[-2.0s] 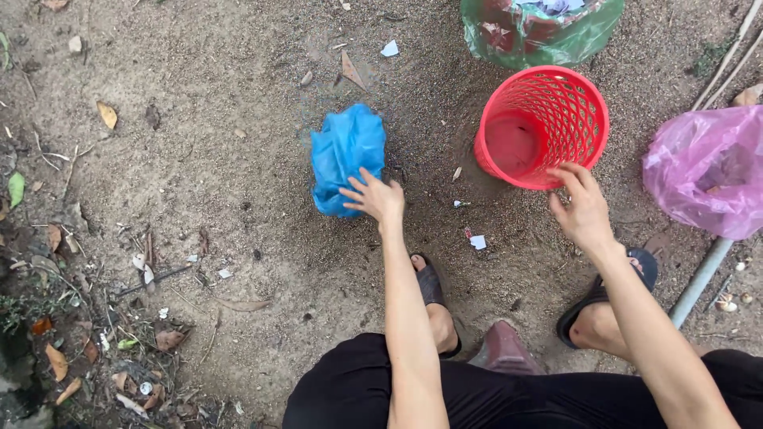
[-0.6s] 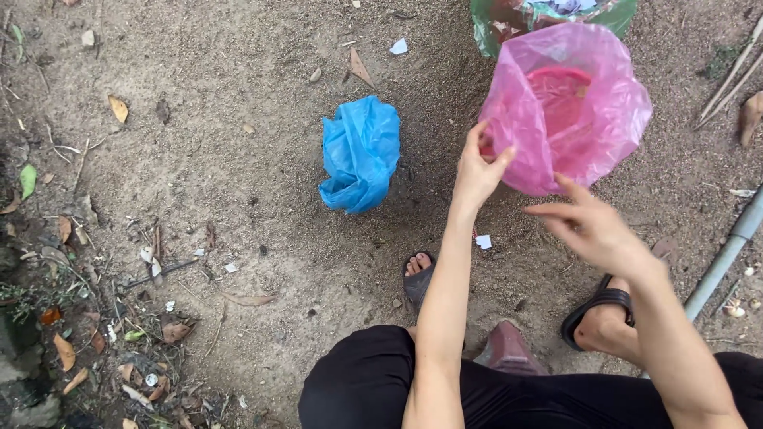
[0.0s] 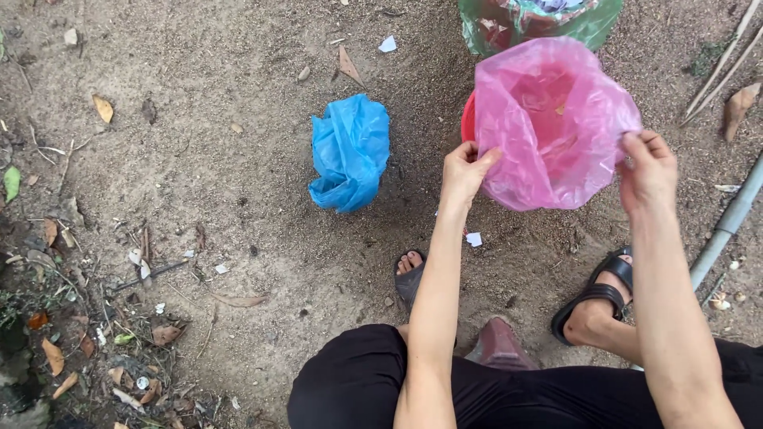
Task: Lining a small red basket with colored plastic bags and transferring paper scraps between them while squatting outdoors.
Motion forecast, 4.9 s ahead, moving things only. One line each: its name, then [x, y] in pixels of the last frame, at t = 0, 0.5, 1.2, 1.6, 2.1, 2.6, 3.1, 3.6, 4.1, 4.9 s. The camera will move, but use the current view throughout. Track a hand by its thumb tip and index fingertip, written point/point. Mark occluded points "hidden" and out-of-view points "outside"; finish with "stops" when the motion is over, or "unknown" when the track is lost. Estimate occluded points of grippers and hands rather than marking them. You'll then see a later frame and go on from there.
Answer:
red plastic mesh basket: [531, 125] [531, 125] [531, 125] [531, 125] [531, 125] [531, 125] [552, 143] [554, 143] [539, 155] [552, 131]
pink plastic bag: [553, 124] [554, 139] [547, 152] [544, 147] [560, 155] [555, 138] [549, 153] [548, 152] [537, 161] [545, 134]
left hand: [502, 154]/[492, 149] [479, 155]/[465, 139] [473, 165]/[475, 167] [451, 106]/[462, 105] [521, 113]/[490, 142] [521, 69]/[520, 74] [502, 100]/[501, 100] [511, 91]/[507, 98] [463, 122]/[460, 130] [547, 170]/[542, 170]
right hand: [629, 135]/[630, 131] [624, 162]/[628, 157] [618, 161]/[600, 151] [653, 109]/[616, 112] [629, 100]/[626, 110] [627, 101]/[616, 107] [611, 134]/[596, 131] [602, 119]/[603, 117] [614, 144]/[590, 143] [593, 157]/[625, 107]

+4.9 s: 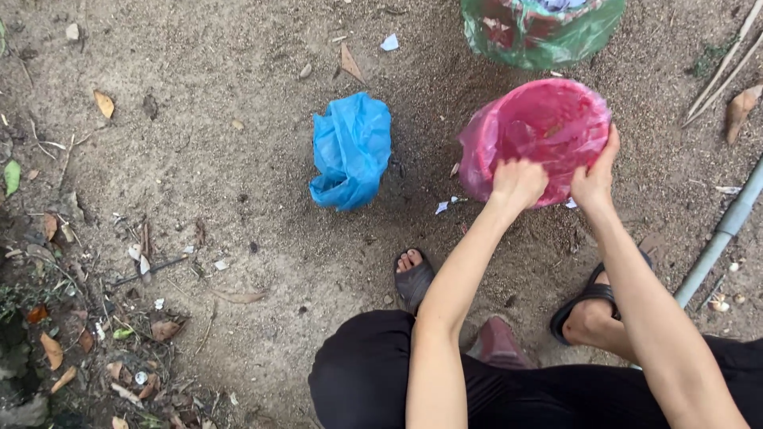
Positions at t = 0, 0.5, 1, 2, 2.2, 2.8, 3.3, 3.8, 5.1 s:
red plastic mesh basket: [542, 141] [533, 143] [521, 123] [517, 113] [521, 125] [502, 205] [502, 205] [502, 205] outside
red plastic mesh basket: [541, 24] [541, 24] [541, 24] outside [650, 6] [635, 98] [631, 118] [662, 89] [509, 164]
pink plastic bag: [536, 143] [529, 144] [521, 124] [517, 115] [521, 126] [500, 204] [500, 204] [500, 204] outside
green plastic bag: [541, 31] [541, 31] [541, 31] outside [643, 25] [629, 100] [615, 153] [659, 85] [504, 189]
pile of white paper scraps: [556, 5] [556, 5] [556, 5] outside outside [587, 148] [502, 193] [502, 193] outside
left hand: [539, 179]/[534, 179] [483, 149]/[483, 122] [479, 117]/[467, 84] [463, 133]/[457, 104] [463, 136]/[461, 104] [492, 95]/[494, 83] [494, 109]/[501, 81] [507, 128]/[462, 97] [519, 34]/[479, 33]
right hand: [585, 167]/[619, 117] [569, 172]/[602, 126] [634, 70]/[647, 58] [597, 43]/[603, 48] [624, 82]/[629, 84] [623, 164]/[622, 155] [588, 188]/[603, 173] [659, 162]/[659, 146] [554, 194]/[549, 206]

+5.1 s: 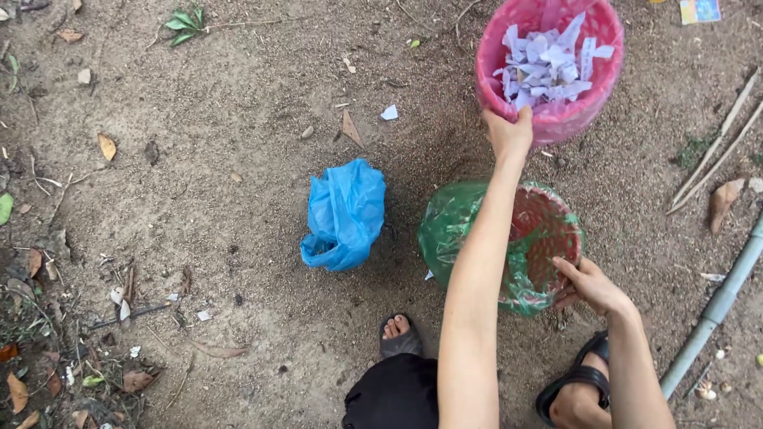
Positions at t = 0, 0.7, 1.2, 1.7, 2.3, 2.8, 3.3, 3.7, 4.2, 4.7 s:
red plastic mesh basket: [550, 64] [547, 132] stops
red plastic mesh basket: [519, 247] [536, 243] [536, 243] [536, 243] [529, 226] [566, 311] [560, 270] [557, 251] [577, 288] [577, 288]
pink plastic bag: [550, 67] [544, 128] stops
green plastic bag: [505, 247] [517, 228] [544, 221] [572, 231] [588, 223] [694, 231] [682, 252] [677, 262] [701, 320] [701, 320]
blue plastic bag: [343, 214] [343, 214] [343, 214] [343, 214] [343, 214] [343, 214] [343, 214] [343, 214] [343, 214] [374, 203]
pile of white paper scraps: [548, 66] [547, 85] stops
left hand: [527, 107]/[488, 101] [440, 173]/[437, 179] [463, 205]/[451, 206] [576, 217]/[560, 183] [494, 220]/[464, 194] [504, 227]/[512, 207] [482, 215]/[474, 190] [495, 220]/[480, 199] [478, 205]/[452, 189] [399, 208]/[380, 201]
right hand: [556, 259]/[550, 270] [607, 222]/[587, 217] [590, 224]/[579, 213] [586, 223]/[592, 199] [610, 221]/[611, 202] [760, 229]/[743, 202] unknown

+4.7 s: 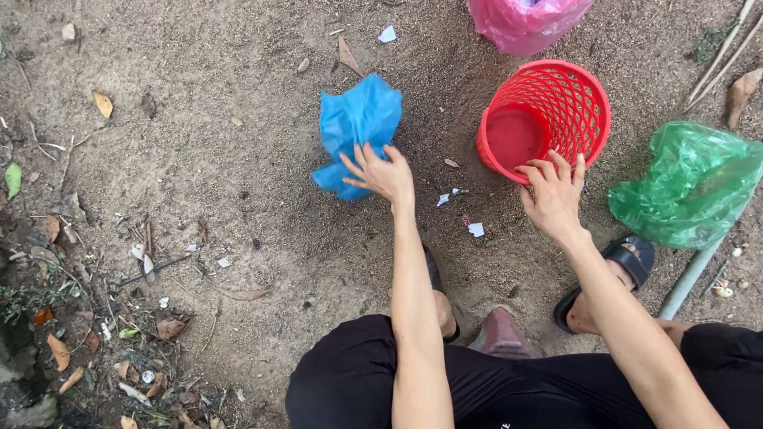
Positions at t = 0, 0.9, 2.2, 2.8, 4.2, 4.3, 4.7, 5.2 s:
red plastic mesh basket: [545, 123] [545, 123] [545, 123] hidden [541, 177] [534, 186] [509, 181] [515, 182]
blue plastic bag: [356, 133] [569, 114] [550, 131] [570, 106] [565, 156] [561, 172] [536, 166] [563, 174]
left hand: [388, 148]/[367, 144] [472, 120]/[481, 102] [459, 124]/[456, 106] [477, 133]/[491, 119] [486, 163]/[472, 138] [480, 162]/[472, 135] [477, 163]/[470, 129] [481, 164]/[481, 131]
right hand: [520, 189]/[519, 169] [663, 123]/[658, 107] [634, 139]/[613, 128] [665, 143]/[639, 123] [681, 132]/[673, 124] [677, 131]/[658, 123] [597, 157]/[595, 138] [623, 130]/[605, 116]

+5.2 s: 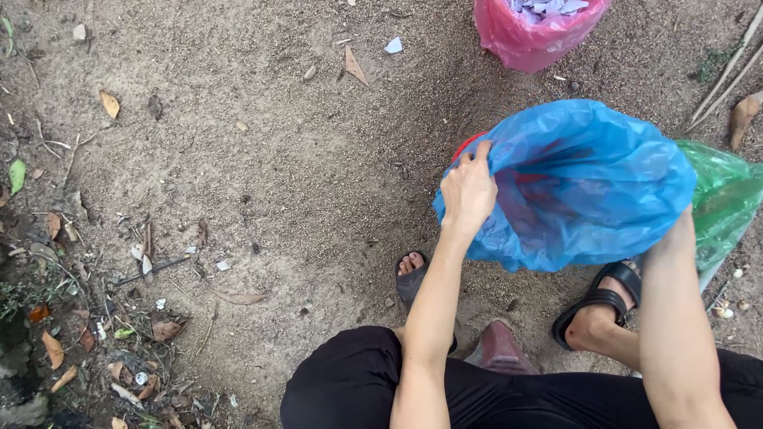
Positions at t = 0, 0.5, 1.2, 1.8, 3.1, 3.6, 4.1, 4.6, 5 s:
red plastic mesh basket: [541, 26] [541, 26] [541, 26] [541, 26] [541, 26] outside outside [624, 18] [655, 110]
red plastic mesh basket: [519, 191] [540, 221] [547, 169] [535, 143] [553, 158] [554, 160] [546, 156] [559, 181] [559, 181]
pink plastic bag: [541, 32] [541, 32] [541, 32] [541, 32] [541, 32] outside outside [618, 20] [654, 133]
blue plastic bag: [566, 185] [565, 212] [555, 155] [535, 127] [557, 142] [556, 142] [543, 143] [546, 183] [546, 183]
pile of white paper scraps: [547, 10] [547, 10] [547, 10] [547, 10] [547, 10] outside [537, 13] [600, 44] [582, 80]
left hand: [484, 173]/[485, 140] [487, 187]/[495, 165] [500, 158]/[485, 125] [492, 166]/[479, 132] [505, 165]/[505, 114] [552, 38]/[513, 36] [519, 55]/[507, 46] [536, 99]/[493, 59] [533, 148]/[542, 104]
right hand: [626, 144]/[608, 129] [659, 148]/[650, 135] [687, 151]/[698, 140] [560, 173]/[609, 132] [574, 139]/[601, 93] [599, 144]/[608, 114] [592, 153]/[600, 123] [658, 100]/[648, 83] [734, 104]/[674, 63]

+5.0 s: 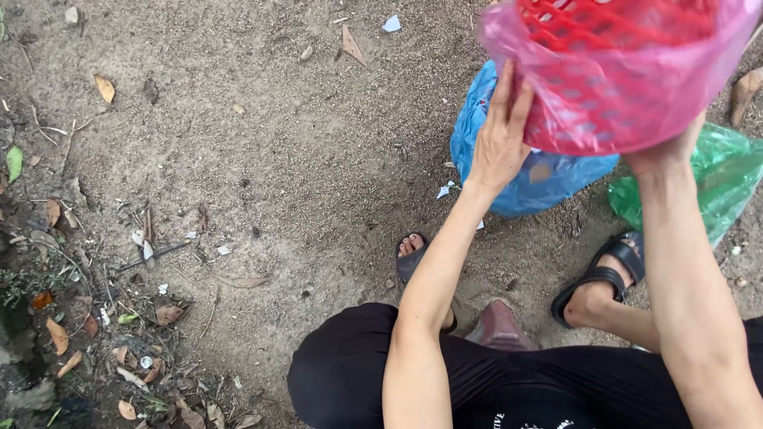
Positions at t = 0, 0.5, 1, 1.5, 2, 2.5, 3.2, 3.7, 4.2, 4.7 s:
red plastic mesh basket: [620, 66] [633, 81] [415, 52] [399, 91] [399, 91] [399, 91] [419, 66] [455, 70] [511, 107] [539, 133]
red plastic mesh basket: [539, 173] [539, 173] [539, 173] [536, 119] [534, 118] [586, 70] [615, 40] [650, 20] [662, 14] outside
pink plastic bag: [620, 89] [621, 117] [415, 52] [400, 92] [400, 92] [400, 92] [421, 67] [456, 71] [508, 109] [538, 135]
blue plastic bag: [531, 167] [531, 167] [531, 167] [530, 119] [529, 119] [582, 61] [605, 38] [638, 18] [652, 9] outside
pile of white paper scraps: [571, 57] [552, 95] [537, 128] [539, 129] [536, 129] [580, 100] [629, 67] [665, 49] [670, 44] [581, 14]
left hand: [521, 126]/[527, 78] [527, 128]/[542, 109] [433, 112]/[432, 102] [480, 123]/[448, 130] [492, 149]/[462, 129] [530, 125]/[474, 95] [465, 120]/[463, 100] [492, 126]/[494, 115] [524, 173]/[528, 170] [529, 192]/[529, 200]
right hand: [719, 76]/[661, 35] [709, 79]/[644, 52] [605, 124]/[635, 101] [576, 151]/[575, 148] [573, 152]/[571, 149] [593, 145]/[582, 143] [636, 111]/[619, 111] [658, 93]/[642, 91] [655, 81]/[633, 78] [600, 44]/[593, 46]

